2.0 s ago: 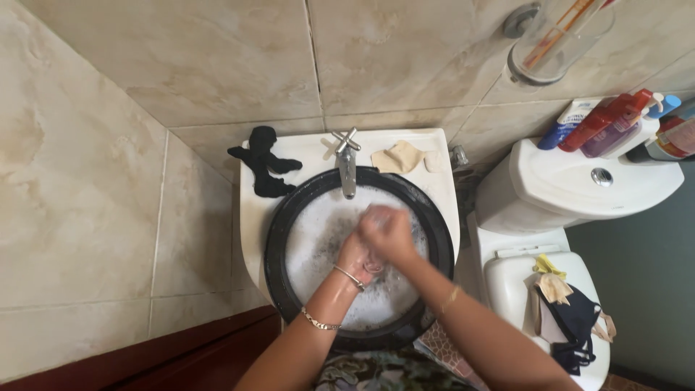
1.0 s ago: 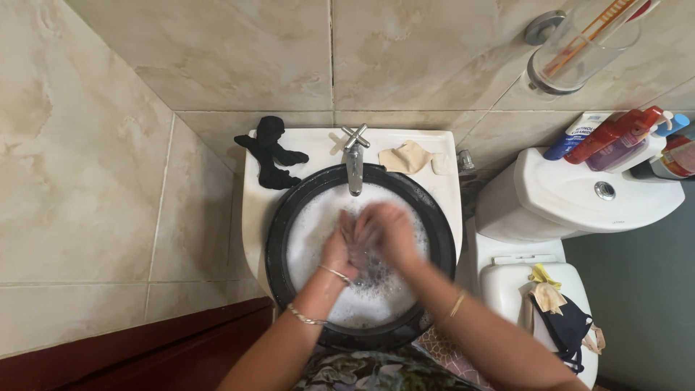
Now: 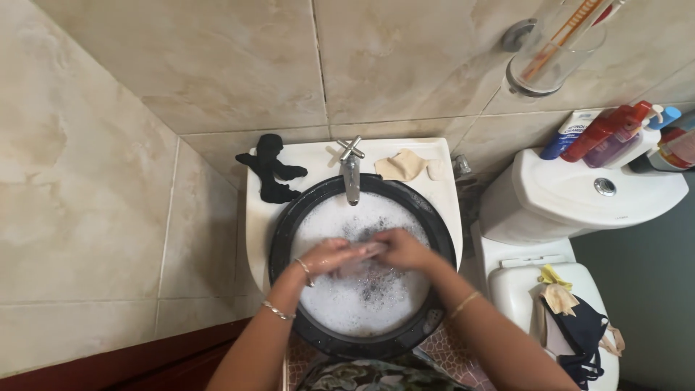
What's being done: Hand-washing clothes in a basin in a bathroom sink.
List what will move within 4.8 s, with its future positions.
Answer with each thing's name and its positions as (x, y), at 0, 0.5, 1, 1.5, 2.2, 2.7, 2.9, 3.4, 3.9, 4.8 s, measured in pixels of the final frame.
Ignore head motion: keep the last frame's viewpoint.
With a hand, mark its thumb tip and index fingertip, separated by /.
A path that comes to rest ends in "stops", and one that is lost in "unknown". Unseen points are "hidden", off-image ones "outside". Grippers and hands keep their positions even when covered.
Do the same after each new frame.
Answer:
dusty pink underwear: (367, 252) (366, 251) (367, 253) (371, 229) (378, 226) (371, 245) (368, 243) (365, 255) (367, 247) (357, 237)
left hand: (362, 250)/(357, 256) (365, 223)/(370, 233) (368, 272)/(350, 272) (340, 223)/(345, 241) (375, 235)/(374, 235) (348, 203)/(360, 220) (369, 209)/(379, 224) (373, 229)/(377, 240) (352, 246)/(351, 256) (362, 206)/(372, 216)
right hand: (372, 255)/(365, 241) (358, 227)/(355, 233) (369, 204)/(372, 209) (379, 201)/(371, 210) (383, 179)/(388, 200) (382, 229)/(383, 232) (376, 208)/(371, 227) (368, 208)/(385, 218) (395, 236)/(392, 237) (343, 232)/(349, 224)

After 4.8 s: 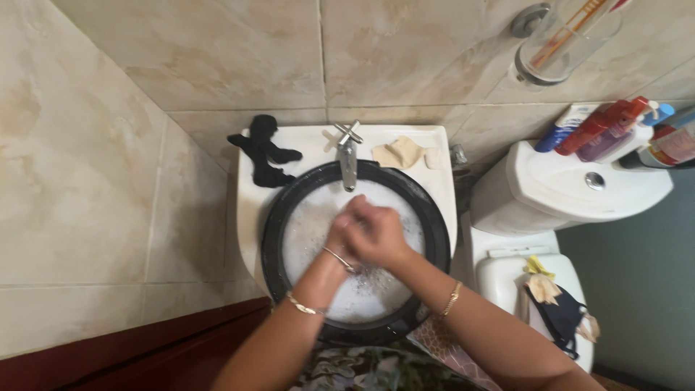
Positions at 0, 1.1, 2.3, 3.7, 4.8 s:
dusty pink underwear: (356, 230) (360, 238) (366, 210) (362, 252) (361, 238)
left hand: (361, 199)/(370, 209) (352, 202)/(368, 205) (339, 184)/(362, 195) (357, 218)/(367, 228) (344, 207)/(362, 219)
right hand: (343, 224)/(348, 217) (338, 236)/(343, 238) (392, 162)/(381, 170) (355, 214)/(354, 220) (363, 207)/(372, 215)

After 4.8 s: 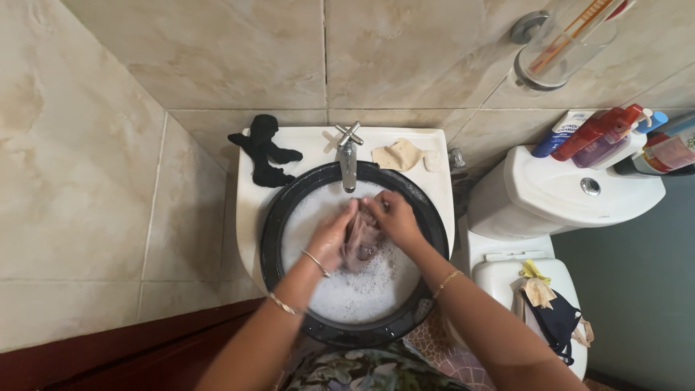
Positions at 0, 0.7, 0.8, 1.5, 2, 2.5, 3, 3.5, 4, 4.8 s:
dusty pink underwear: (362, 236) (368, 260) (375, 260) (355, 236) (362, 234) (371, 223) (352, 233) (347, 227) (364, 241) (367, 245)
left hand: (345, 204)/(363, 216) (361, 224)/(376, 231) (366, 224)/(375, 231) (345, 220)/(346, 231) (355, 206)/(358, 223) (360, 224)/(362, 219) (328, 214)/(331, 200) (345, 213)/(348, 187) (344, 246)/(362, 216) (359, 241)/(360, 230)
right hand: (365, 204)/(373, 213) (356, 207)/(358, 224) (358, 213)/(360, 223) (379, 217)/(379, 211) (347, 214)/(348, 216) (383, 184)/(384, 199) (380, 284)/(384, 272) (358, 237)/(361, 196) (380, 232)/(380, 230) (388, 244)/(377, 233)

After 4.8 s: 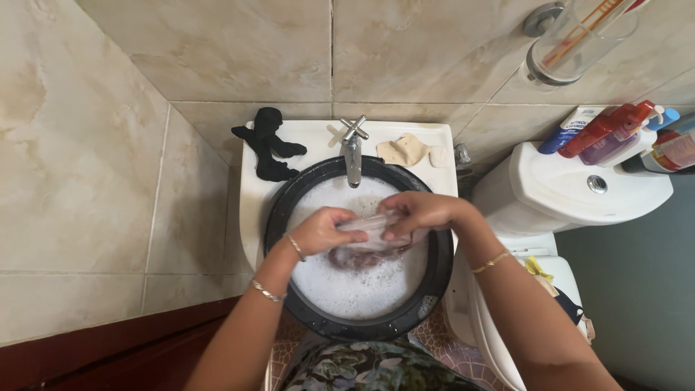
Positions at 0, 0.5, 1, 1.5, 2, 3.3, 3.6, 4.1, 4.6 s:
dusty pink underwear: (369, 239) (365, 244) (357, 229) (360, 242) (371, 233) (376, 250) (366, 239) (360, 226) (364, 245)
left hand: (361, 235)/(362, 224) (357, 205)/(365, 217) (367, 203)/(374, 213) (340, 207)/(343, 214) (370, 209)/(385, 218) (376, 212)/(390, 234) (352, 225)/(352, 221) (356, 197)/(372, 207) (356, 221)/(370, 226)
right hand: (391, 238)/(380, 227) (355, 212)/(358, 208) (331, 217)/(354, 233) (373, 221)/(369, 222) (357, 225)/(358, 230) (371, 206)/(375, 210) (368, 229)/(370, 206) (354, 216)/(356, 219) (361, 204)/(360, 200)

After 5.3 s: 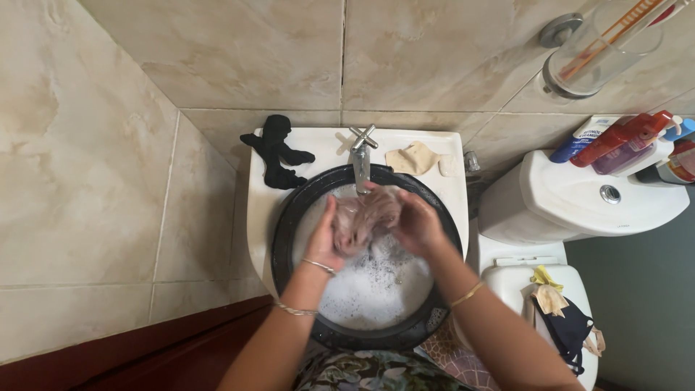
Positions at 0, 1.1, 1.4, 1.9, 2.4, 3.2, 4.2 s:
dusty pink underwear: (364, 218) (384, 229) (395, 238) (369, 241) (370, 223) (359, 233) (371, 222)
left hand: (333, 196)/(351, 202) (370, 214)/(367, 194) (405, 235)/(401, 215) (361, 207)/(365, 207) (348, 243)/(361, 205) (335, 262)/(338, 212) (327, 197)/(337, 201)
right hand: (388, 193)/(368, 198) (391, 205)/(366, 198) (407, 190)/(367, 206) (373, 206)/(356, 231) (379, 240)/(367, 218) (382, 222)/(389, 199) (397, 208)/(396, 217)

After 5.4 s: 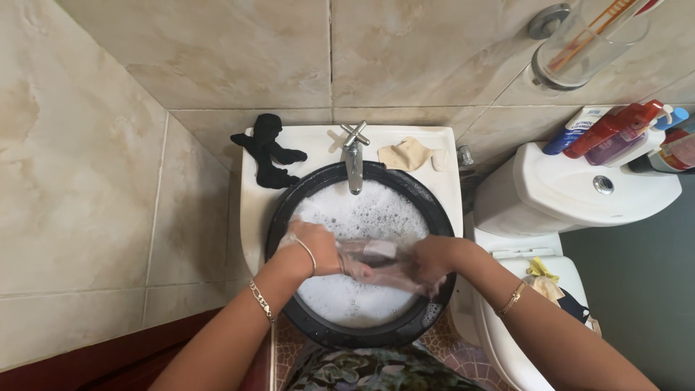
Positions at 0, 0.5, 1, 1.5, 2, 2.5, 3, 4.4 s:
dusty pink underwear: (375, 263) (357, 219) (345, 223) (383, 226) (365, 227) (360, 247) (351, 220) (347, 227)
left hand: (366, 284)/(325, 251) (319, 209)/(292, 179) (228, 213)/(283, 179) (341, 254)/(322, 246) (289, 217)/(306, 207) (318, 286)/(304, 264) (270, 200)/(270, 192) (238, 211)/(232, 208)
right hand: (415, 283)/(410, 278) (389, 259)/(394, 251) (405, 241)/(410, 240) (422, 199)/(419, 194) (409, 219)/(413, 190) (428, 252)/(418, 242) (434, 224)/(437, 230) (435, 242)/(435, 231)

